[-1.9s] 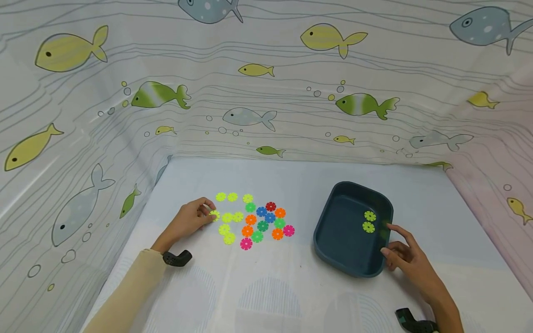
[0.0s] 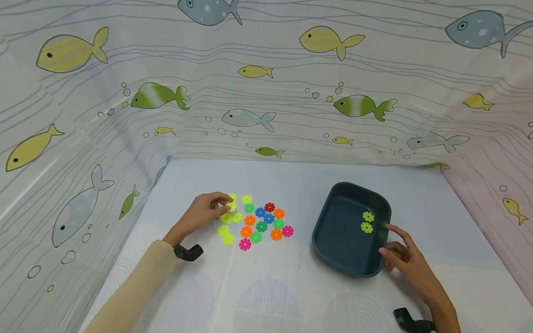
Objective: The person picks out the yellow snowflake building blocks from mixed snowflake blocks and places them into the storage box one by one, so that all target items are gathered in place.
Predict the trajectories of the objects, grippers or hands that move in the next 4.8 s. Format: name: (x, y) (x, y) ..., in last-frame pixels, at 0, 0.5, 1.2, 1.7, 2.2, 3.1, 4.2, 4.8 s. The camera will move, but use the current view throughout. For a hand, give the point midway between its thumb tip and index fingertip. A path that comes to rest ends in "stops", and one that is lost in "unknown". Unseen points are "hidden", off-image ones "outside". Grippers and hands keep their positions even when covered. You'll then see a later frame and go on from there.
yellow snowflake block: (232, 206) (242, 204) (257, 203) (272, 205) (288, 206) (316, 214) (354, 229) (368, 236)
left hand: (226, 206) (236, 205) (251, 205) (266, 206) (282, 207) (310, 214) (350, 229) (363, 235)

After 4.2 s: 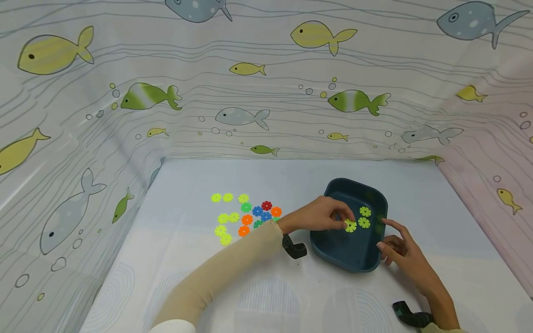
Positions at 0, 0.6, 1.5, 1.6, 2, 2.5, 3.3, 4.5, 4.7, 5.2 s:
yellow snowflake block: (351, 226) (365, 232) (365, 236) (365, 236) (363, 235) stops
left hand: (347, 225) (360, 231) (362, 237) (362, 237) (360, 236) (360, 233) (351, 210) (270, 198) (259, 198) (233, 195)

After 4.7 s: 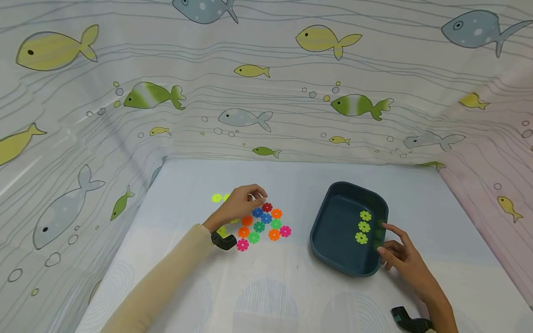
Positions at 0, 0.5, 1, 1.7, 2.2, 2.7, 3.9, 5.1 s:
yellow snowflake block: (217, 198) (217, 198) (217, 198) (217, 197) (216, 197) (218, 201) (231, 195) (255, 198)
left hand: (260, 200) (235, 195) (221, 195) (214, 197) (212, 198) (213, 196) (227, 195) (250, 199)

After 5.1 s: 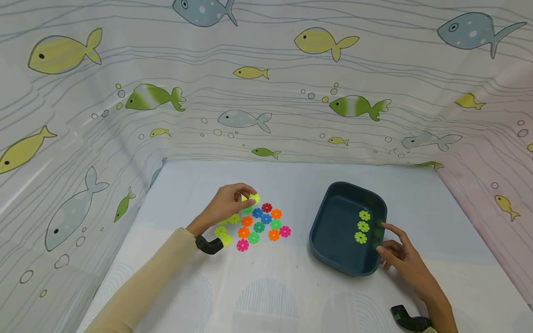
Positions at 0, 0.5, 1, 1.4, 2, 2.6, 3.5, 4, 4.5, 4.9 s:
yellow snowflake block: (254, 198) (267, 200) (277, 204) (289, 207) (307, 215) (325, 223) (345, 233) (354, 237) (359, 240) (362, 247)
left hand: (250, 199) (262, 201) (272, 204) (284, 208) (301, 215) (320, 223) (343, 234) (350, 237) (356, 239) (358, 246)

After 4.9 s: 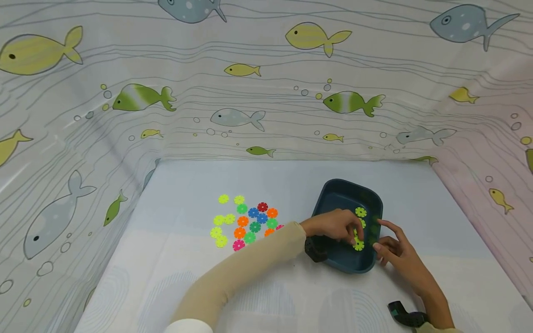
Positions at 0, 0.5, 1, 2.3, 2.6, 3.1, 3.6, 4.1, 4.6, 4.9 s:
left hand: (354, 243) (354, 247) (352, 247) (309, 208) (291, 202) (260, 197) (236, 197) (223, 197) (217, 198) (217, 199)

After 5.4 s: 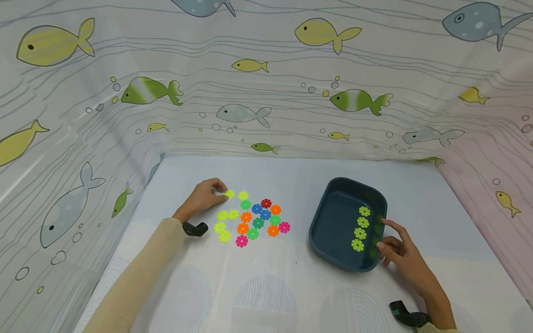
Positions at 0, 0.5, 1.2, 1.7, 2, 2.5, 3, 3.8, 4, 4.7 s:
yellow snowflake block: (230, 194) (229, 193) (230, 195) (233, 192) (237, 191) (243, 192) (254, 195) (272, 198) (277, 200) (289, 206)
left hand: (221, 195) (223, 195) (224, 194) (227, 192) (230, 191) (237, 192) (249, 194) (266, 199) (270, 201) (282, 206)

